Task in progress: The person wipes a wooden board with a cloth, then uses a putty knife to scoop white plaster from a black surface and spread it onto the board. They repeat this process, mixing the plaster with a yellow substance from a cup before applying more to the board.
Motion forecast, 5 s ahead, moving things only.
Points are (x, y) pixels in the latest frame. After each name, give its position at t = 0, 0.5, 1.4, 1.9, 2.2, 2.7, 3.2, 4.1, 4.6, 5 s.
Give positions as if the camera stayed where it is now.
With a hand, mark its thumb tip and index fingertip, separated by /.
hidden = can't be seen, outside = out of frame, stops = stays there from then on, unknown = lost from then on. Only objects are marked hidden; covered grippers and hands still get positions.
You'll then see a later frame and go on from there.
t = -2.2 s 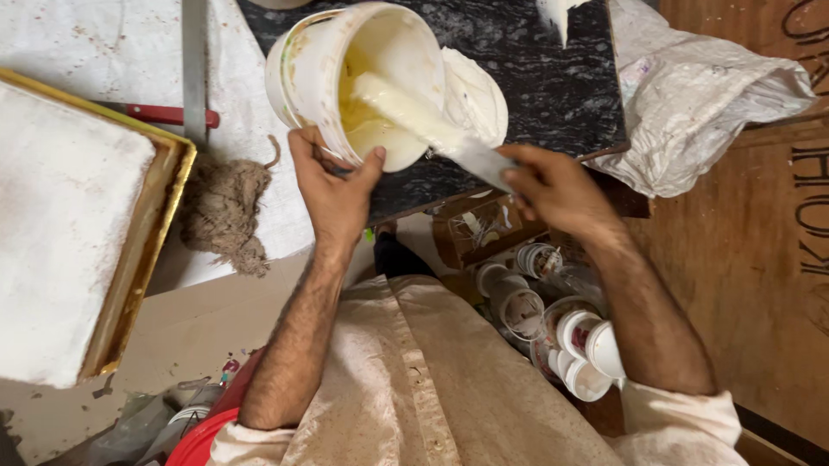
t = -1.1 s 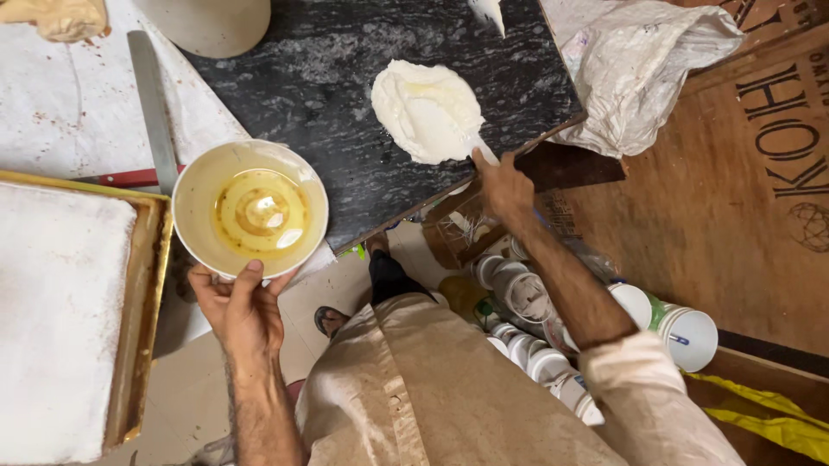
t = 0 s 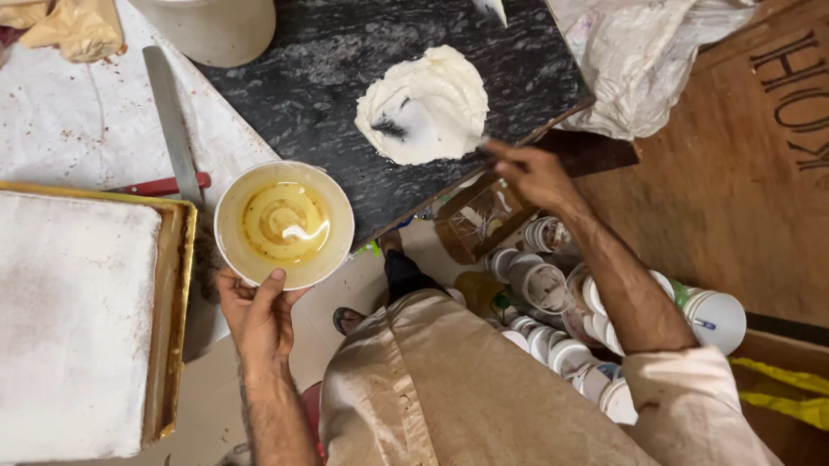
small white tub of yellow liquid: (284, 225) (291, 223) (293, 234) (298, 235) (299, 241) (293, 245) (289, 243) (286, 233) (296, 242) (288, 242)
blue-handled palette knife: (474, 140) (471, 111) (452, 139) (489, 110) (499, 127) (462, 172) (515, 146) (481, 125) (467, 147) (468, 143)
left hand: (280, 267)/(251, 255) (285, 268)/(258, 258) (284, 284)/(255, 273) (287, 282)/(261, 270) (285, 284)/(258, 273) (284, 289)/(256, 276) (281, 287)/(252, 274) (281, 279)/(252, 266) (285, 285)/(255, 275) (279, 290)/(253, 280)
right hand: (491, 158)/(481, 136) (473, 160)/(470, 133) (480, 167)/(471, 145) (491, 158)/(485, 139) (485, 169)/(472, 140) (472, 190)/(463, 187) (512, 172)/(525, 145) (516, 170)/(508, 142) (490, 168)/(473, 141) (487, 189)/(460, 152)

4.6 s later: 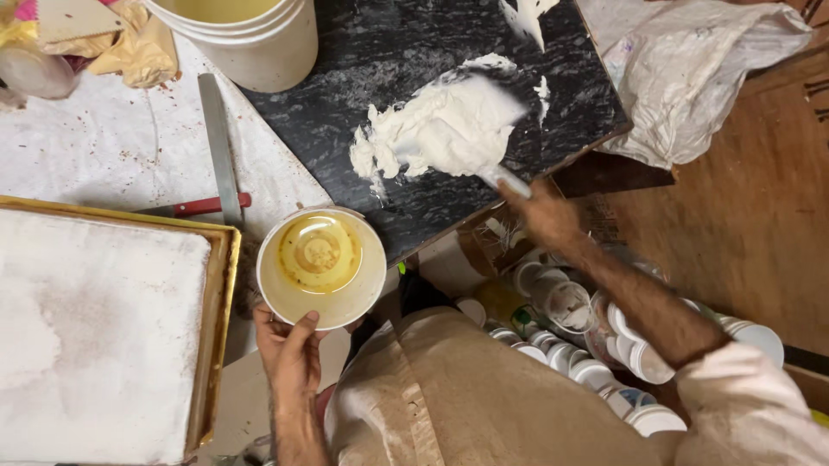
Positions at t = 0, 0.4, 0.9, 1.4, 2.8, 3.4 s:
small white tub of yellow liquid: (321, 267) (311, 272) (316, 277) (324, 264) (348, 224) (366, 131)
blue-handled palette knife: (492, 172) (492, 175) (469, 170) (531, 126) (507, 248) (653, 179)
left hand: (309, 309)/(282, 297) (304, 313)/(279, 302) (304, 318)/(280, 304) (314, 310)/(289, 296) (364, 269)/(325, 256) (366, 187)/(332, 171)
right hand: (514, 194)/(499, 166) (509, 217)/(485, 179) (504, 209)/(492, 180) (527, 180)/(523, 159) (590, 240)/(564, 209) (697, 213)/(687, 159)

